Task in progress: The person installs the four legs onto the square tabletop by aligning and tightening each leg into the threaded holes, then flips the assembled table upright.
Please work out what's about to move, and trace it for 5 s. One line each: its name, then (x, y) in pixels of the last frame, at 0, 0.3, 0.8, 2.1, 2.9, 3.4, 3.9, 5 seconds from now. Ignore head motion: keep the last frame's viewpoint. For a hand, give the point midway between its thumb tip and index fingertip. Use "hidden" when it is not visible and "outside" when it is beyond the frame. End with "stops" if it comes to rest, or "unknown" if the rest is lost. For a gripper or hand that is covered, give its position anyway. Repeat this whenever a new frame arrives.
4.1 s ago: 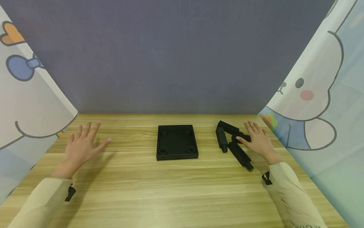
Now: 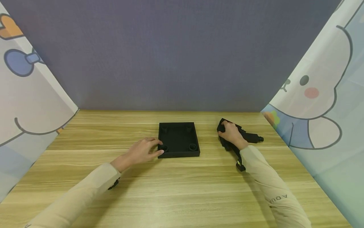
black table leg: (222, 136) (222, 136) (222, 135) (224, 129) (221, 126) (217, 124) (212, 121) (195, 118)
right hand: (222, 129) (222, 128) (222, 127) (226, 120) (223, 117) (219, 116) (214, 113) (196, 111)

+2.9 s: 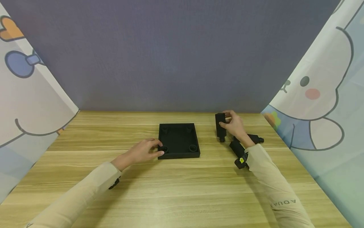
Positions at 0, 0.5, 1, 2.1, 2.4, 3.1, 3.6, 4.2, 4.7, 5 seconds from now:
black table leg: (221, 127) (217, 125) (212, 122) (195, 120) (189, 120) (180, 118) (176, 115) (169, 114) (166, 116) (165, 118)
right hand: (223, 118) (219, 117) (214, 114) (195, 112) (190, 113) (180, 111) (176, 107) (169, 106) (165, 109) (163, 111)

